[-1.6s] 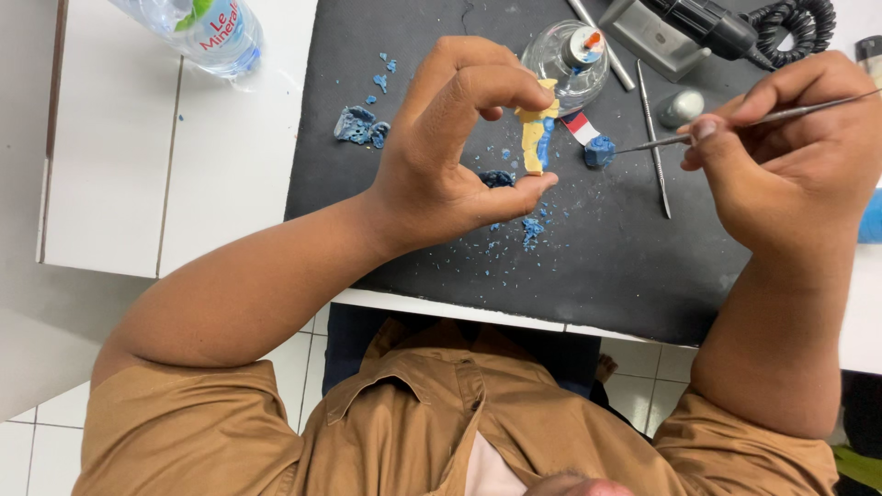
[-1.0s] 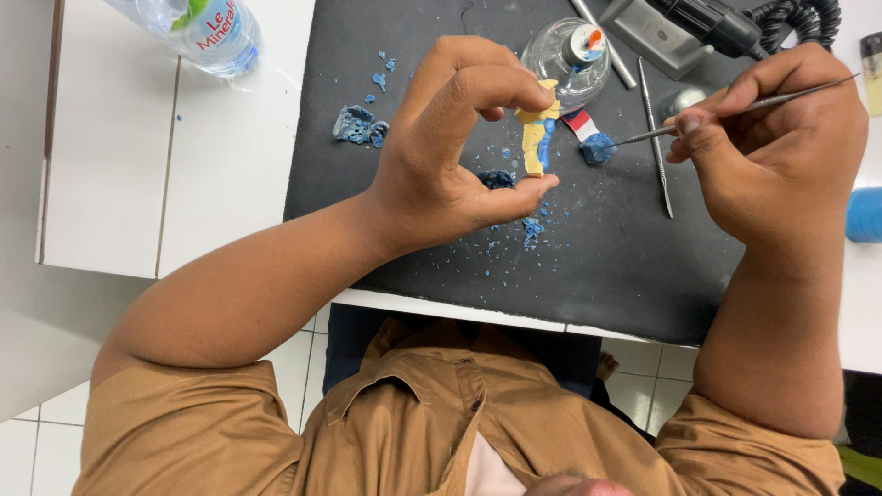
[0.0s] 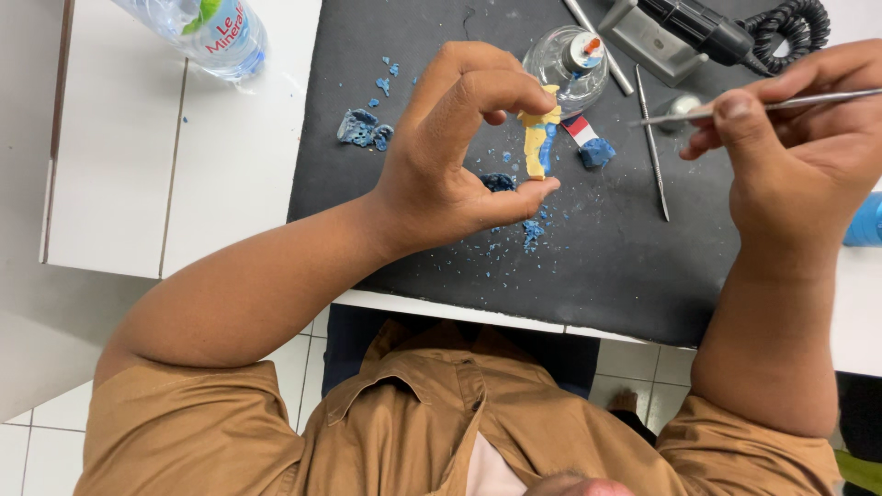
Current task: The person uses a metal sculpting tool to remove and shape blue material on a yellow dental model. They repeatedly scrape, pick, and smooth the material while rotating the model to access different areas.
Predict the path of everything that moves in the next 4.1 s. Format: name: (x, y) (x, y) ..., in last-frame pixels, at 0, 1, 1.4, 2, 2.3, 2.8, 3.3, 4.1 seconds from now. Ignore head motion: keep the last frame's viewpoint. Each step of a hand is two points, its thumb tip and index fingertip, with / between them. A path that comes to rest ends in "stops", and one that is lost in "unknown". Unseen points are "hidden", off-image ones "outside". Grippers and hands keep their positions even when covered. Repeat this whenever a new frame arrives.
metal sculpting tool: (772, 106) (723, 77) (724, 78) (714, 180) stops
right hand: (741, 106)/(772, 95) (707, 78)/(734, 68) (708, 78)/(735, 68) (700, 170)/(743, 157) (692, 163)/(737, 157) (684, 167)/(730, 157) (690, 169)/(731, 160) (701, 166)/(736, 166)

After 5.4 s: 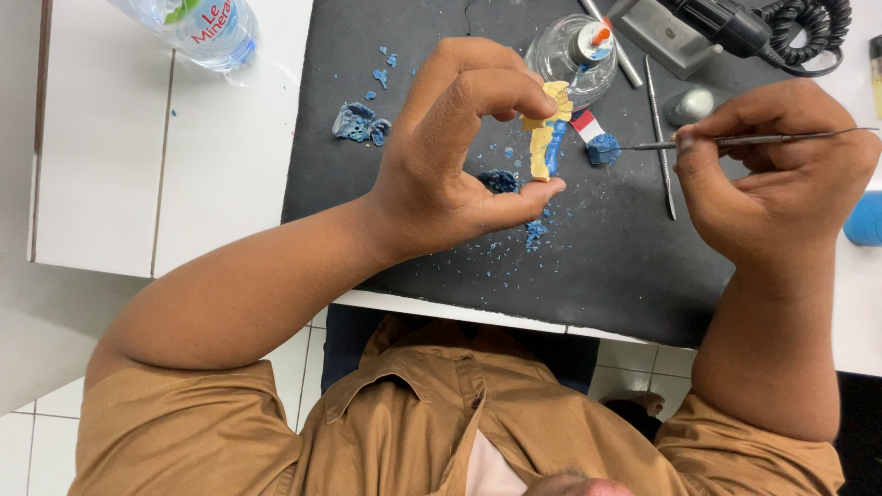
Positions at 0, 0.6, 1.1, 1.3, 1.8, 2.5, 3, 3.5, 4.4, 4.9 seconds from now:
metal sculpting tool: (744, 139) (754, 122) (786, 107) (756, 90) (736, 86) (767, 106) (734, 190) (711, 199) (710, 207) (778, 143)
left hand: (558, 177)/(544, 108) (558, 177)/(545, 107) (559, 182)/(544, 110) (559, 182)/(550, 108) (556, 184)/(547, 109) (557, 179)/(544, 109) (552, 173)/(569, 115) (553, 172)/(573, 121) (551, 175)/(572, 121) (552, 170)/(569, 111)
right hand: (697, 127)/(710, 144) (720, 108)/(736, 112) (761, 95)/(782, 94) (739, 90)/(768, 87) (715, 79)/(740, 78) (751, 107)/(783, 100) (711, 192)/(758, 167) (676, 195)/(720, 177) (664, 195)/(711, 186) (740, 119)/(763, 128)

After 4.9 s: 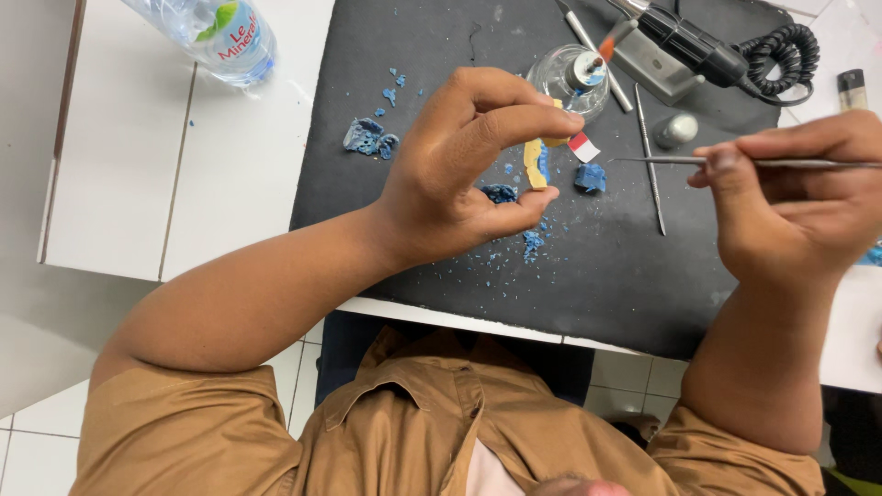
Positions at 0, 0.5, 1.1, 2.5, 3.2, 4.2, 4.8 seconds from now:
metal sculpting tool: (758, 163) (716, 168) (711, 167) (717, 119) (720, 120) (696, 206) (696, 212)
right hand: (723, 141)/(744, 149) (671, 159)/(684, 175) (665, 156)/(678, 177) (689, 111)/(716, 111) (691, 110)/(721, 114) (666, 211)/(717, 191) (664, 210)/(713, 195)

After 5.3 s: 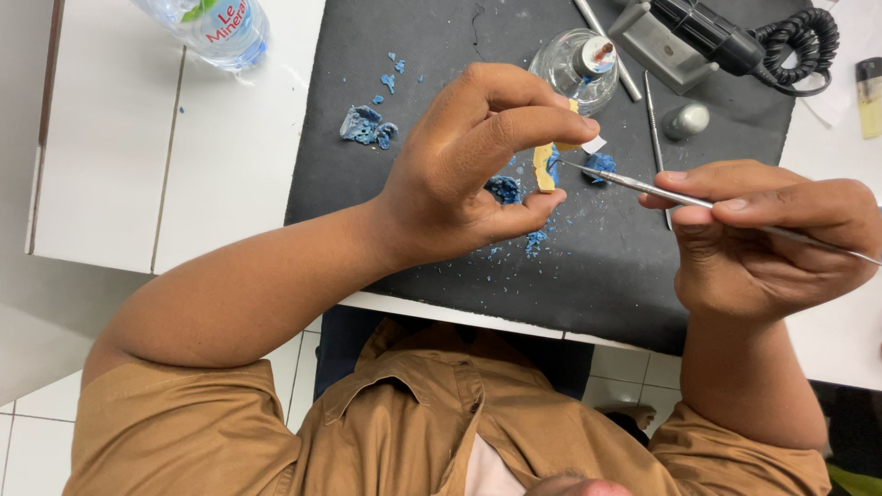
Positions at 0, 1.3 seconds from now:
metal sculpting tool: (722, 208) (755, 184)
right hand: (685, 205)/(737, 190) (706, 168)/(744, 169)

